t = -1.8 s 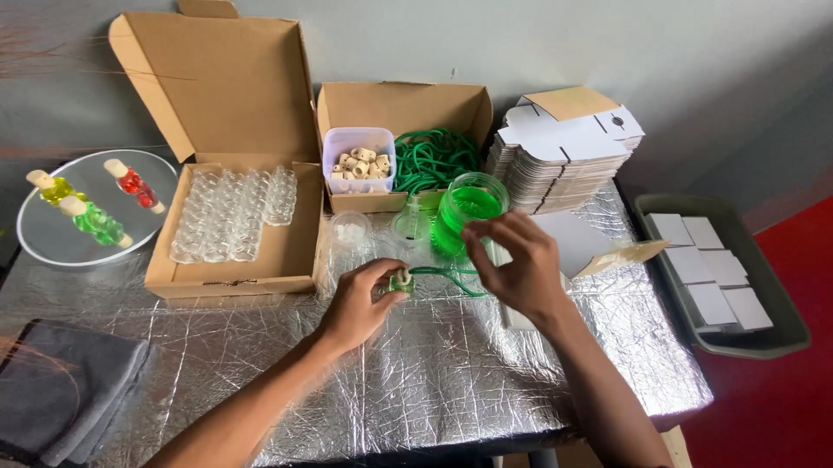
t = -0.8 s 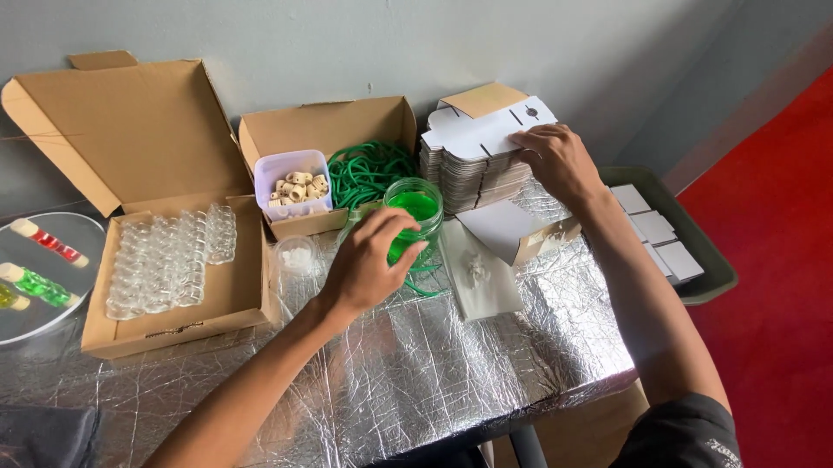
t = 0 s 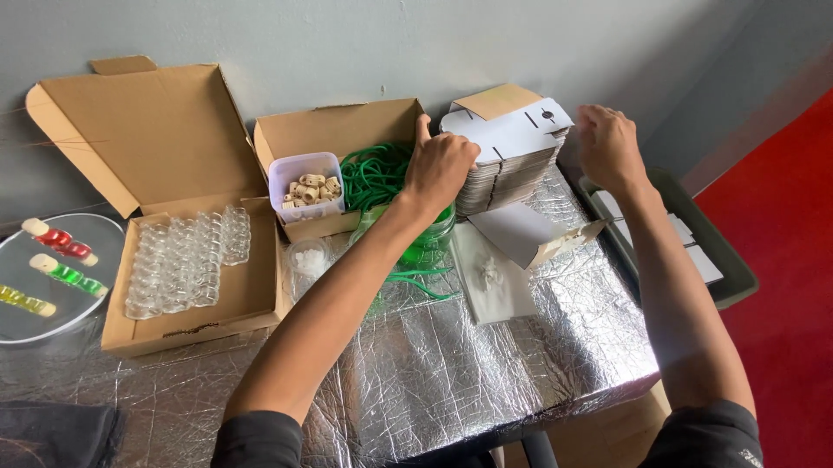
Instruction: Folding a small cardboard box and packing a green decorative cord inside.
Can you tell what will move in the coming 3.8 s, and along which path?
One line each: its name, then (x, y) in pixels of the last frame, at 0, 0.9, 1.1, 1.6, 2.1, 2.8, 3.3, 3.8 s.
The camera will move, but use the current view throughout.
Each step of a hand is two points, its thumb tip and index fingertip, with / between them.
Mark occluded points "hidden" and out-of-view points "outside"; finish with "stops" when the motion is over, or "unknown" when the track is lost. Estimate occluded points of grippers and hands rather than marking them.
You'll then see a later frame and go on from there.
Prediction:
small white and brown folding cardboard box: (508, 129) (503, 130) (505, 122) (500, 151) (403, 390) (365, 318) (365, 332) (380, 361)
left hand: (471, 165)/(468, 161) (452, 151)/(455, 129) (448, 139)/(453, 122) (407, 165)/(408, 162) (357, 381)/(375, 351) (327, 315)/(316, 342) (344, 347)/(327, 373) (357, 367)/(357, 369)
right hand: (585, 127)/(576, 126) (571, 127)/(555, 120) (572, 122)/(561, 111) (598, 145)/(592, 152) (420, 303)/(408, 314) (393, 289)/(407, 309) (388, 314)/(408, 332) (409, 349)/(411, 375)

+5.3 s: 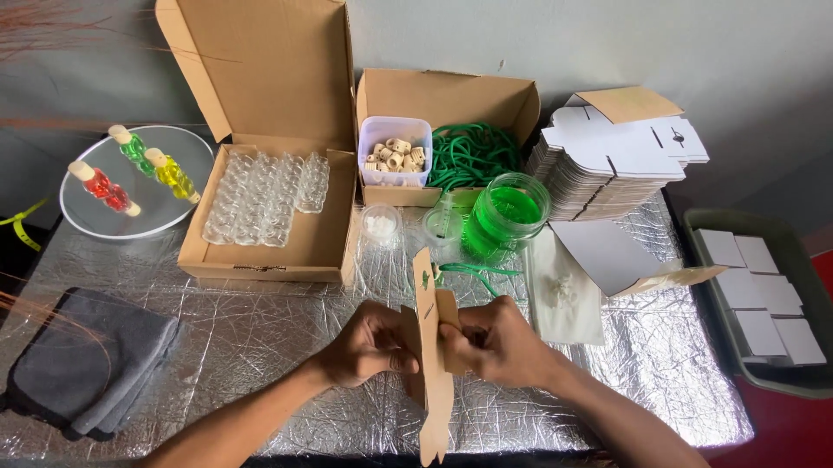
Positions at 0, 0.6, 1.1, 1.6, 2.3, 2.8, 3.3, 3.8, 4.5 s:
small white and brown folding cardboard box: (432, 351) (437, 307) (430, 309) (432, 308) (415, 310) (421, 308) (429, 298) (426, 294) (422, 315)
left hand: (425, 366)/(421, 363) (403, 296)/(401, 263) (391, 293)/(390, 251) (386, 288)/(384, 263) (357, 323)/(370, 277) (375, 283)/(356, 268) (392, 327)/(391, 242) (384, 305)/(394, 253) (364, 328)/(386, 265)
right hand: (443, 338)/(477, 361) (473, 293)/(472, 314) (468, 280)/(465, 256) (479, 271)/(469, 268) (467, 345)/(455, 270) (472, 288)/(477, 261) (478, 312)/(475, 242) (463, 328)/(464, 242) (474, 299)/(461, 285)

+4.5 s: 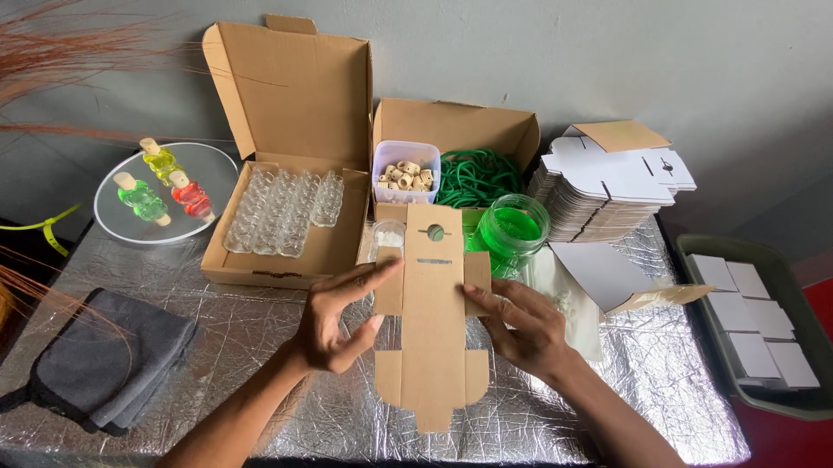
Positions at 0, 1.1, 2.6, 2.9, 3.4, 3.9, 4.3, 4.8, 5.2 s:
small white and brown folding cardboard box: (432, 315) (430, 337) (436, 370) (435, 373) (431, 374) (433, 370) (436, 378) (444, 385) (428, 350)
left hand: (379, 325)/(402, 267) (401, 293)/(405, 276) (421, 320)/(432, 315) (422, 319)/(431, 298) (411, 313)/(425, 314) (413, 310)/(413, 290) (415, 313)/(415, 301) (410, 321)/(392, 325) (405, 293)/(396, 277)
right hand: (480, 303)/(469, 288) (478, 289)/(474, 291) (458, 315)/(447, 314) (456, 309)/(445, 292) (460, 307)/(443, 303) (450, 306)/(455, 300) (450, 313)/(458, 305) (454, 322)/(461, 317) (460, 299)/(461, 282)

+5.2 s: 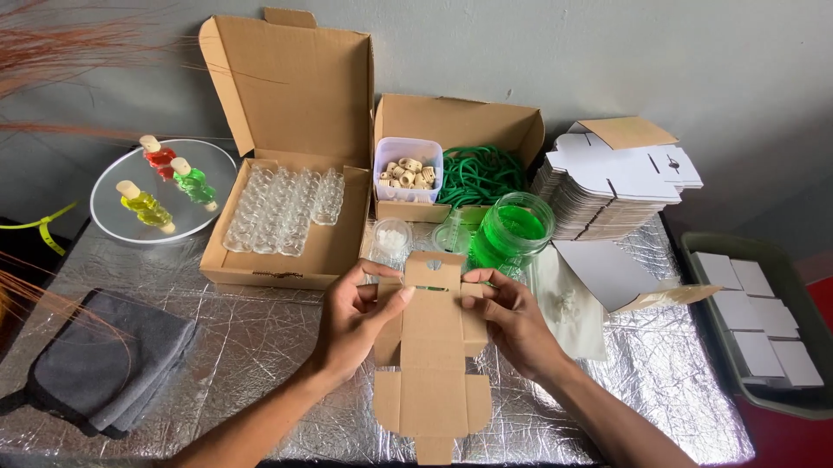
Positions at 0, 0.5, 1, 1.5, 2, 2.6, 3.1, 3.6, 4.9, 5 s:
small white and brown folding cardboard box: (432, 351) (431, 331) (444, 340) (429, 365) (431, 374) (435, 375) (427, 381) (428, 373) (421, 381) (421, 378)
left hand: (409, 293)/(400, 277) (408, 294)/(386, 274) (404, 295)/(411, 271) (409, 299)/(398, 269) (415, 309)/(419, 283) (415, 298)/(424, 290) (426, 326)/(430, 303) (425, 330)/(430, 304) (423, 330)/(419, 326) (418, 329)/(421, 325)
right hand: (465, 299)/(465, 281) (470, 306)/(474, 279) (481, 308)/(469, 279) (473, 301)/(462, 293) (475, 314)/(448, 295) (476, 295)/(449, 302) (460, 328)/(450, 315) (447, 339)/(445, 308) (445, 337)/(444, 320) (444, 336)/(446, 317)

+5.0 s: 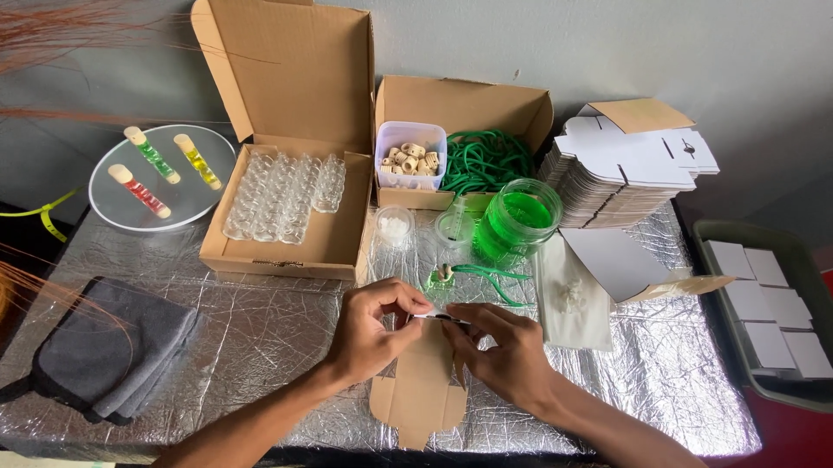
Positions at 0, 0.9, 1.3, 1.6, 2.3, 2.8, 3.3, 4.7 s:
small white and brown folding cardboard box: (422, 372) (419, 366) (421, 366) (421, 369) (420, 372) (416, 331) (431, 250) (438, 247)
left hand: (419, 322)/(422, 317) (426, 318)/(434, 295) (423, 314)/(433, 294) (428, 316)/(436, 295) (442, 340)/(451, 287) (375, 269)/(408, 235) (449, 331)/(451, 322) (407, 286)/(400, 241)
right hand: (446, 329)/(448, 310) (450, 323)/(451, 308) (449, 323)/(453, 305) (451, 324)/(456, 314) (452, 325)/(458, 314) (471, 306)/(457, 269) (451, 306)/(473, 265) (462, 307)/(474, 239)

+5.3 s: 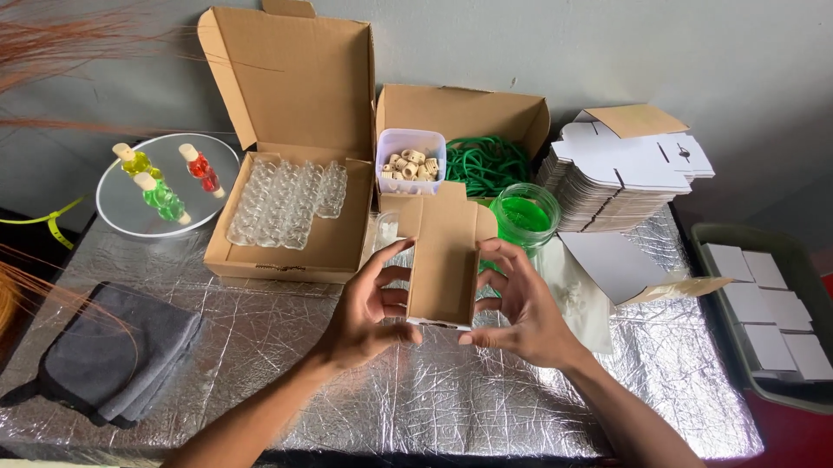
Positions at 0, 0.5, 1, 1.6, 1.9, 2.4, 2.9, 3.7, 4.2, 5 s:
small white and brown folding cardboard box: (444, 256) (436, 266) (441, 268) (434, 263) (432, 267) (430, 276) (427, 280) (417, 279) (428, 279) (447, 278)
left hand: (420, 317)/(405, 243) (430, 349)/(408, 248) (422, 336)/(412, 257) (417, 333)/(398, 249) (418, 298)/(419, 243) (403, 291)/(417, 261) (407, 300)/(416, 261) (404, 300)/(406, 255) (413, 295)/(412, 250) (432, 316)/(385, 227)
right hand: (463, 344)/(482, 244) (460, 353)/(468, 258) (469, 300)/(477, 244) (460, 304)/(471, 250) (457, 302)/(467, 253) (449, 310)/(456, 266) (455, 308)/(457, 264) (449, 323)/(433, 290) (454, 320)/(435, 287) (469, 284)/(481, 282)

